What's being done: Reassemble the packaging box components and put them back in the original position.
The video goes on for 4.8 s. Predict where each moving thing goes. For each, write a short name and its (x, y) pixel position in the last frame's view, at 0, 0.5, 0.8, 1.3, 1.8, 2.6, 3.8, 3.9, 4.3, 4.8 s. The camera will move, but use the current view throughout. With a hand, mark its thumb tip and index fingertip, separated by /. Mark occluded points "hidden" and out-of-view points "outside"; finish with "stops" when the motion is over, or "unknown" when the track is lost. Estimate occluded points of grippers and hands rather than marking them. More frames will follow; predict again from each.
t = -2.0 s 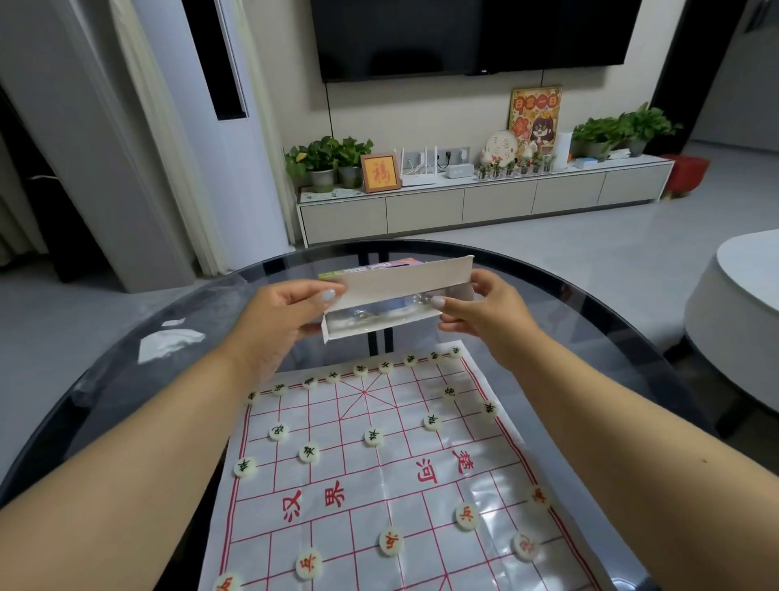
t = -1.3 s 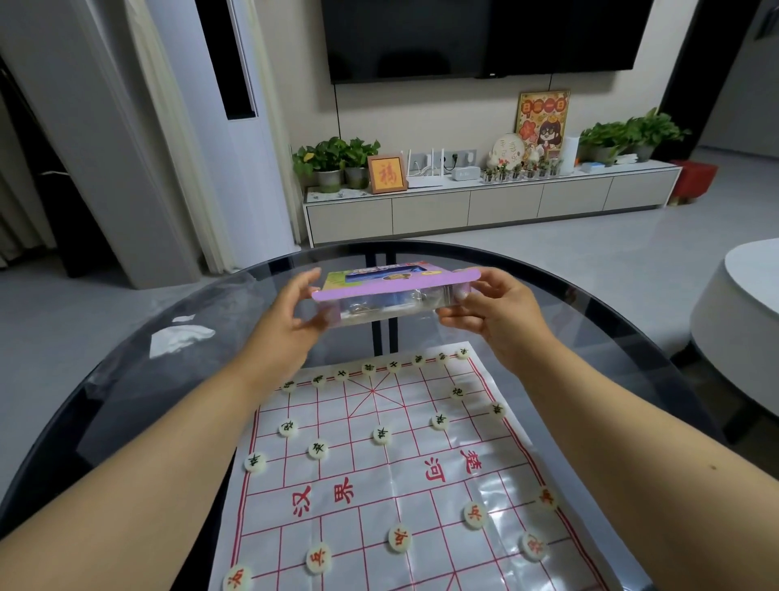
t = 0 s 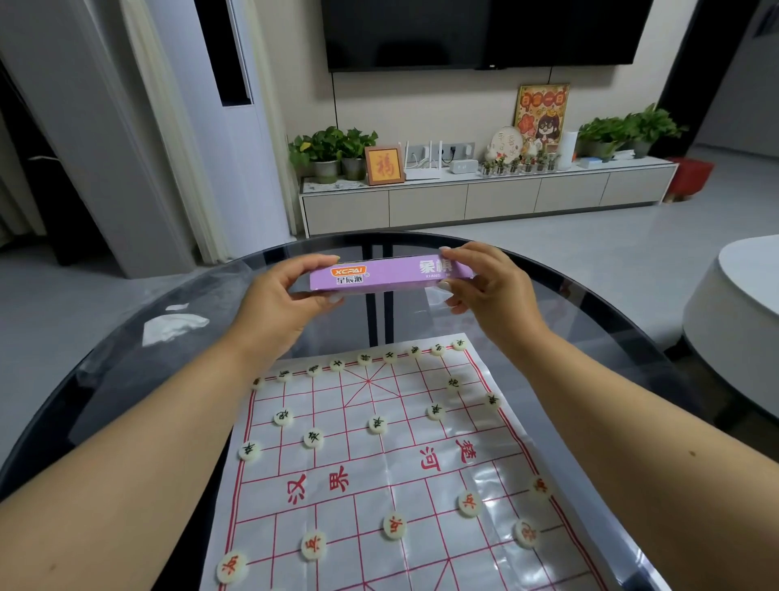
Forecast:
purple chess packaging box: (389, 274) (389, 277) (388, 280) (387, 279) (386, 280) (385, 280) (441, 283) (462, 286) (530, 300) (564, 318)
left hand: (339, 298)/(336, 259) (336, 304)/(338, 267) (340, 303)/(336, 266) (336, 304)/(332, 262) (331, 306)/(328, 266) (331, 301)/(333, 278) (378, 264)/(400, 292) (403, 257)/(427, 285) (499, 265)/(522, 294) (558, 292)/(585, 324)
right hand: (447, 282)/(441, 252) (442, 290)/(436, 262) (439, 294)/(435, 263) (438, 294)/(433, 262) (435, 297)/(433, 263) (429, 291)/(445, 268) (538, 263)/(503, 285) (564, 266)/(526, 283) (652, 287)/(610, 314) (691, 315)/(679, 330)

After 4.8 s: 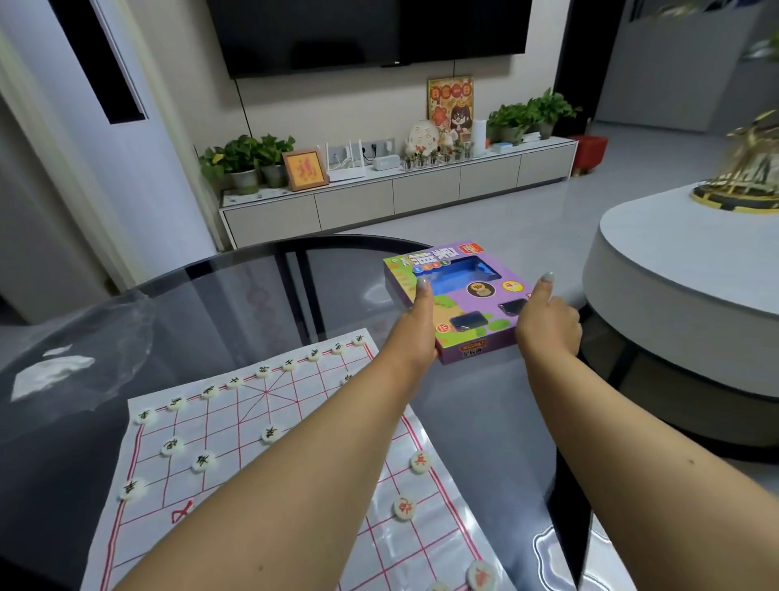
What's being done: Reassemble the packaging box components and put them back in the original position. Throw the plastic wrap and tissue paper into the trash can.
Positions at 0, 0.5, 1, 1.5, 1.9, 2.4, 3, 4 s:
purple chess packaging box: (464, 299) (464, 299) (482, 291) stops
clear plastic wrap: (63, 366) (63, 366) (63, 366) (63, 366) (63, 366) (46, 365) (47, 360) (52, 424)
left hand: (425, 278)/(449, 304) (420, 274)/(443, 304) (327, 273)/(352, 291) (121, 327)/(160, 349) (39, 384)/(89, 404) (4, 386)/(38, 397) outside outside
right hand: (550, 281)/(550, 294) (536, 271)/(550, 287) (434, 261)/(426, 305) (285, 277)/(295, 317) (209, 310)/(235, 350) (180, 317)/(196, 360) (116, 295)/(126, 327) (36, 371)/outside

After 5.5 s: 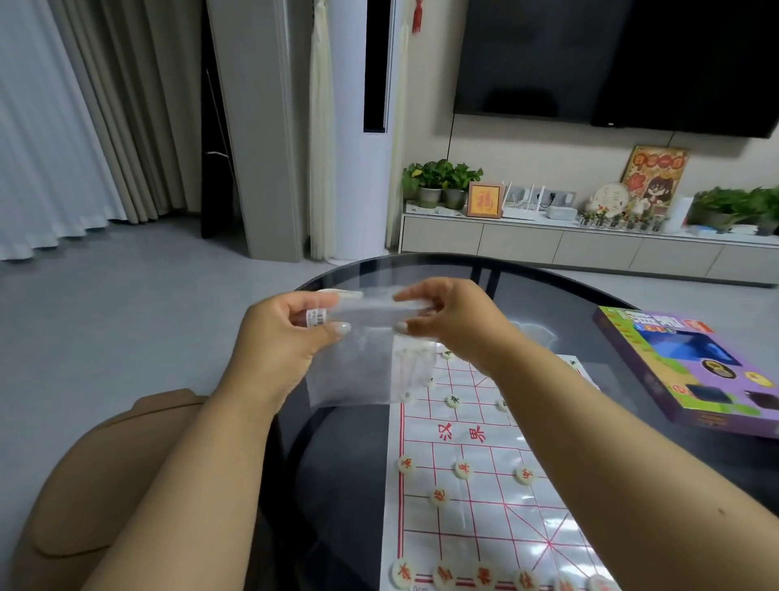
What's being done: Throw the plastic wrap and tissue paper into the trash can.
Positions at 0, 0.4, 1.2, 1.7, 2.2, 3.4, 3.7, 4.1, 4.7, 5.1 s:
clear plastic wrap: (369, 341) (359, 321) (362, 349) (345, 351) (306, 351) (285, 354) (279, 360) (220, 380) (31, 537) (7, 563)
white tissue paper: (342, 295) (342, 295) (342, 295) (342, 295) (342, 295) (334, 323) (287, 322) (212, 353) (22, 491) outside
brown trash can lid: (110, 478) (110, 478) (110, 478) (110, 478) (110, 478) (110, 478) (110, 478) (110, 478) (110, 478) (134, 473)
left hand: (347, 323)/(341, 294) (338, 305)/(337, 267) (349, 351)/(348, 342) (308, 335)/(330, 330) (302, 346)/(303, 334) (266, 356)/(279, 329) (264, 352)/(273, 338) (208, 361)/(211, 341) outside outside
right hand: (393, 329)/(392, 301) (366, 302)/(422, 246) (369, 339)/(376, 330) (368, 309)/(363, 309) (339, 304)/(326, 323) (339, 323)/(348, 321) (293, 322)/(298, 324) (234, 351)/(220, 351) (120, 547)/(141, 520) outside/(124, 564)

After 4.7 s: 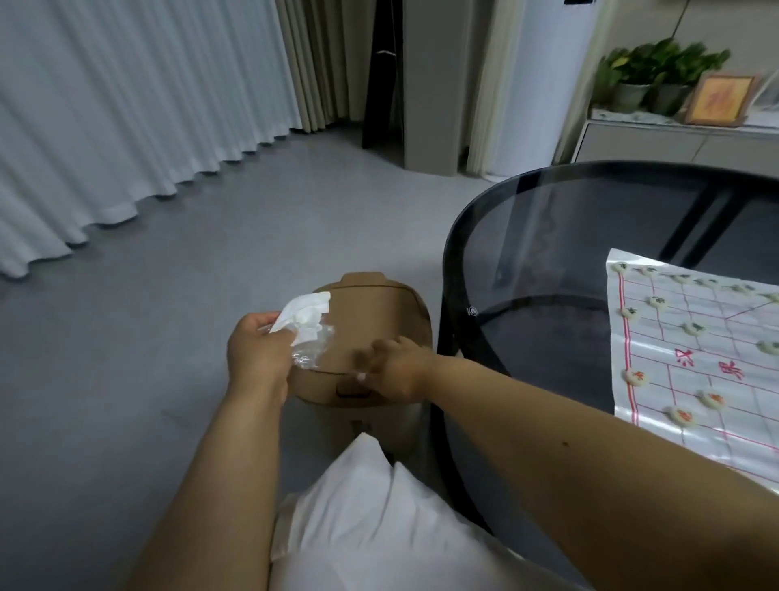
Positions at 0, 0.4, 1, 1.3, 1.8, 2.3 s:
clear plastic wrap: (309, 349) (295, 362) (337, 361) (358, 345) hidden hidden
white tissue paper: (303, 316) (289, 327) (320, 328) (357, 331) hidden hidden
brown trash can lid: (359, 323) (357, 327) (336, 293) (337, 298) (357, 322) (359, 329)
left hand: (289, 331)/(284, 314) (275, 343)/(270, 326) (306, 343)/(300, 335) (337, 340)/(327, 326) (324, 329)/(338, 338) (331, 341)/(331, 373)
right hand: (358, 374)/(363, 362) (358, 405)/(353, 389) (360, 299)/(359, 281) (368, 308)/(367, 283) (380, 354)/(383, 311) (382, 373)/(392, 334)

